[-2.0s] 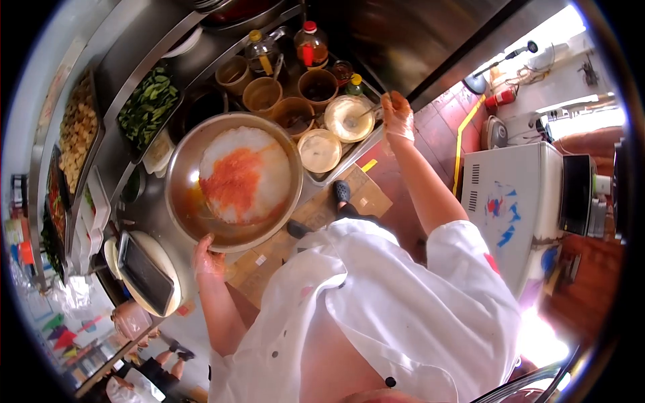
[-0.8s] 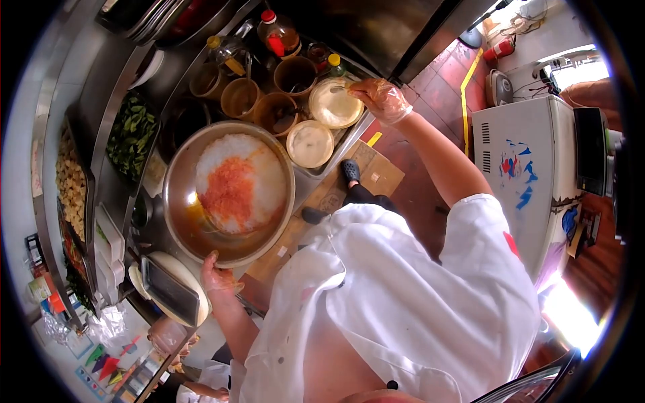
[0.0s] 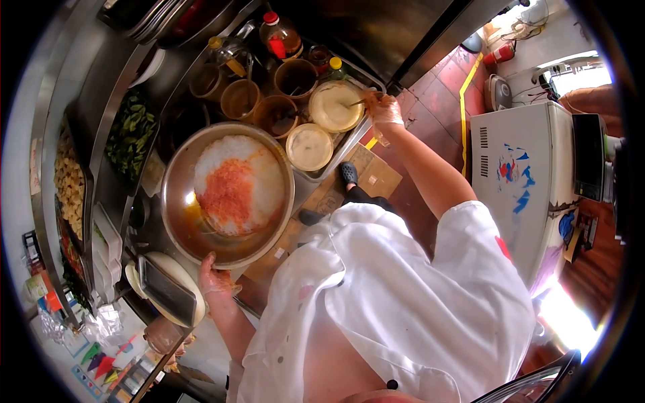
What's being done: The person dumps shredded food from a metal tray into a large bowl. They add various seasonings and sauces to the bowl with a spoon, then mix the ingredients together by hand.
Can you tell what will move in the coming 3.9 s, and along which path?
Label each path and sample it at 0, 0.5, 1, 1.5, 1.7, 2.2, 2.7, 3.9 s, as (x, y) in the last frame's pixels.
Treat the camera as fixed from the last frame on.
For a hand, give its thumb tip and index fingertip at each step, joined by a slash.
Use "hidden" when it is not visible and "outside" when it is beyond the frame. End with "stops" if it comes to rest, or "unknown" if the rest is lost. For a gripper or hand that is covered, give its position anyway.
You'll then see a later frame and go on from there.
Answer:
large steel mixing bowl: (228, 195) (231, 193) (232, 192) (230, 193) (231, 193) (234, 191) (232, 191) (231, 214)
metal seasoning spoon: (357, 103) (323, 97) (334, 89) (362, 101) (362, 94) (255, 147) (189, 167) (323, 139)
white and orange shredded food: (239, 185) (241, 183) (241, 181) (240, 183) (241, 183) (243, 180) (241, 180) (241, 200)
left hand: (210, 256)/(211, 251) (209, 257)/(210, 252) (208, 256)/(209, 253) (207, 256)/(209, 251) (208, 255)/(209, 249) (206, 256)/(208, 252) (206, 256)/(207, 250) (211, 282)/(211, 280)
right hand: (367, 96)/(366, 99) (349, 80)/(343, 88) (355, 89)/(349, 87) (379, 88)/(374, 95) (387, 79)/(380, 88) (269, 127)/(268, 134) (195, 147)/(197, 153) (333, 138)/(333, 135)

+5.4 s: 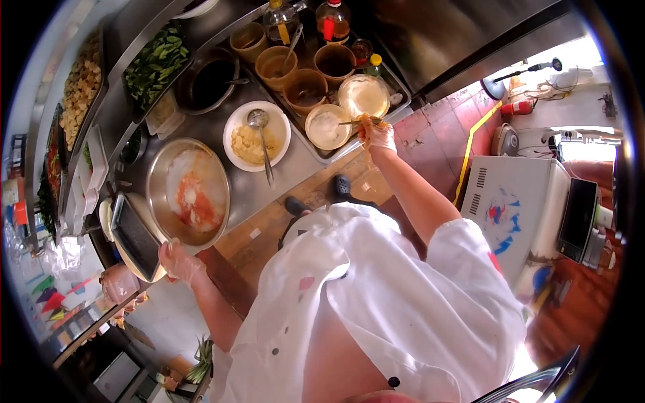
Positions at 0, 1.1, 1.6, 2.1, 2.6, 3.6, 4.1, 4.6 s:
metal seasoning spoon: (350, 123) (217, 169) (182, 161) (177, 186) (310, 120) (341, 112) (224, 151) (190, 155)
left hand: (174, 241)/(165, 241) (155, 252)/(148, 249) (153, 257)/(146, 254) (157, 253)/(151, 250) (172, 226)/(167, 223) (195, 221)/(187, 216) (167, 248)/(161, 247) (161, 257)/(156, 255)
right hand: (364, 114)/(360, 121) (201, 174)/(205, 180) (166, 164)/(173, 172) (163, 203)/(161, 200) (299, 125)/(301, 130) (357, 108)/(355, 116) (215, 154)/(217, 160) (178, 172)/(183, 168)

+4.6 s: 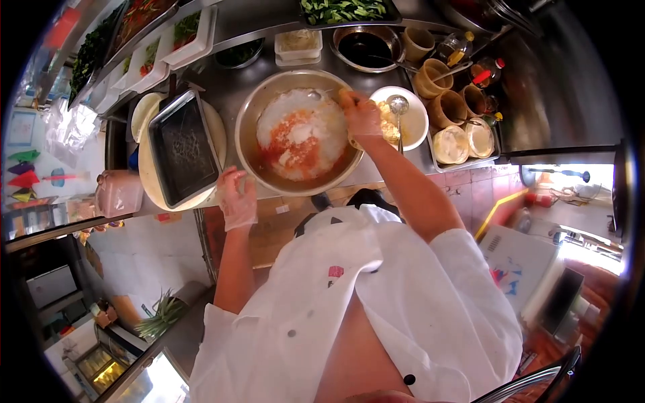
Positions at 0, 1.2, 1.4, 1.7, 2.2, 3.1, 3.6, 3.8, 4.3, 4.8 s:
large steel mixing bowl: (299, 132) (299, 132) (299, 132) (299, 132) (301, 132) (294, 122) (286, 125) (292, 122) stops
metal seasoning spoon: (328, 96) (490, 147) (490, 147) (490, 147) (490, 147) hidden hidden hidden hidden hidden
white and orange shredded food: (301, 135) (301, 135) (301, 135) (301, 135) (299, 131) (302, 123) (303, 124) (295, 121) (302, 121) (306, 126)
left hand: (250, 180)/(244, 174) (332, 167)/(322, 156) (300, 165)/(285, 156) (265, 150)/(257, 142) (275, 179)/(281, 178) (269, 166)/(276, 168) (263, 169)/(270, 171) (268, 167)/(275, 170) (265, 170)/(272, 173) (263, 170)/(270, 170)
right hand: (341, 101)/(340, 101) (508, 160)/(511, 163) (465, 152)/(455, 150) (348, 133)/(344, 113) (291, 154)/(287, 140) (283, 154)/(288, 145) (294, 142)/(298, 135) (284, 138)/(285, 131) (289, 147)/(290, 136) (291, 154)/(296, 145)

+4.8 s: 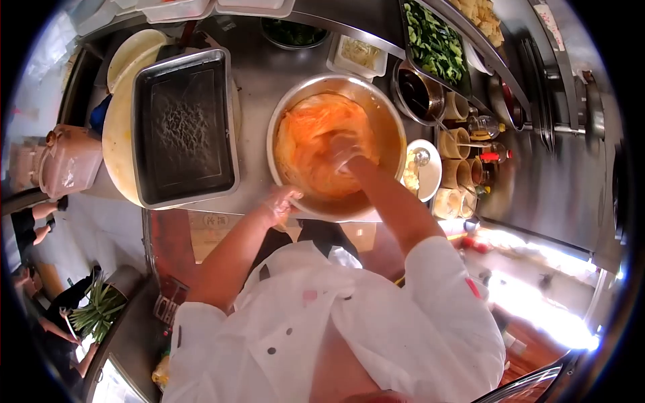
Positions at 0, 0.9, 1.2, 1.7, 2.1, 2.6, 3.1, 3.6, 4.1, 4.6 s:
large steel mixing bowl: (337, 147) (342, 149) (342, 151) (341, 152) (340, 153) (337, 151) (333, 154) (336, 162) (336, 147) (336, 146)
white and orange shredded food: (326, 143) (330, 146) (330, 147) (331, 148) (330, 149) (330, 145) (325, 150) (327, 169) (319, 146) (327, 142)
left hand: (298, 194)/(300, 193) (306, 191)/(304, 191) (304, 195)/(304, 196) (303, 198)/(300, 194) (305, 207)/(305, 207) (304, 199)/(306, 202) (292, 199)/(296, 199) (295, 205)/(298, 205) (302, 195)/(303, 194) (300, 195)/(301, 194)
right hand: (312, 173)/(318, 164) (318, 175)/(321, 159) (311, 175)/(315, 162) (311, 178)/(309, 161) (328, 170)/(328, 159) (321, 181)/(322, 159) (333, 156)/(336, 153) (297, 164)/(298, 164) (338, 167)/(330, 168) (320, 186)/(319, 179)

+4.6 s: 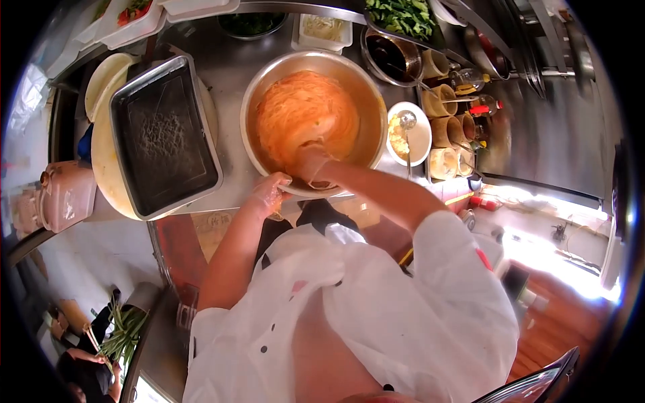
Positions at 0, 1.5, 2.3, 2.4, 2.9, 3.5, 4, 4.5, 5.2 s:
large steel mixing bowl: (313, 123) (313, 127) (320, 137) (311, 134) (325, 127) (323, 126) stops
white and orange shredded food: (306, 121) (309, 124) (313, 143) (313, 138) (311, 123) (320, 119) (320, 120) (312, 117) (316, 124)
left hand: (284, 178)/(286, 177) (286, 180)/(290, 180) (286, 187)/(288, 189) (282, 187)/(285, 187) (293, 180)/(295, 179) (294, 183)/(294, 181) (298, 172)/(299, 172) stops
right hand: (305, 166)/(304, 159) (309, 136)/(315, 129) (296, 114)/(291, 111) (321, 100)/(316, 95) (335, 107)/(327, 107) (305, 151)/(306, 137) (307, 149)/(310, 142) (317, 136)/(319, 127) (326, 136)/(325, 130)

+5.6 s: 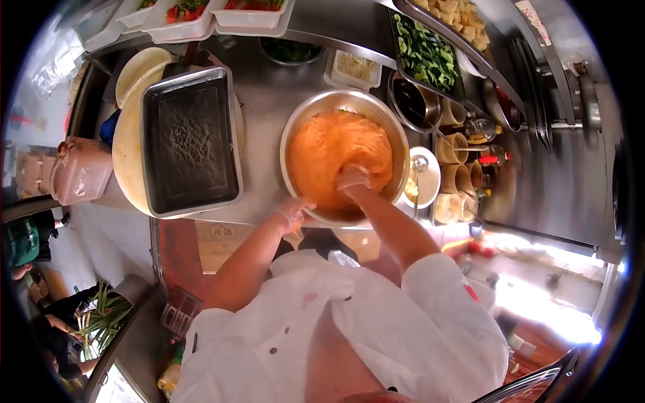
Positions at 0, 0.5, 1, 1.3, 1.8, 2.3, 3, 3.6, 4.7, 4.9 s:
large steel mixing bowl: (345, 157) (344, 158) (341, 159) (340, 158) (332, 155) (343, 152) stops
white and orange shredded food: (338, 158) (334, 157) (334, 155) (332, 157) (324, 158) (333, 149) (335, 153) (336, 151) (334, 154) (337, 151)
left hand: (311, 205)/(313, 205) (312, 202)/(312, 201) (313, 200)/(315, 202) (309, 202)/(313, 202) (302, 196)/(301, 198) (310, 194)/(310, 194) (308, 197)/(308, 201) (307, 197)/(308, 199) (308, 199)/(309, 201) (305, 195)/(306, 196)
right hand: (340, 189)/(342, 175) (349, 179)/(346, 165) (342, 184)/(336, 168) (347, 188)/(335, 178) (345, 103)/(352, 112) (382, 141)/(369, 141) (334, 192)/(333, 178) (338, 173)/(342, 167) (321, 175)/(323, 161) (324, 182)/(328, 168)

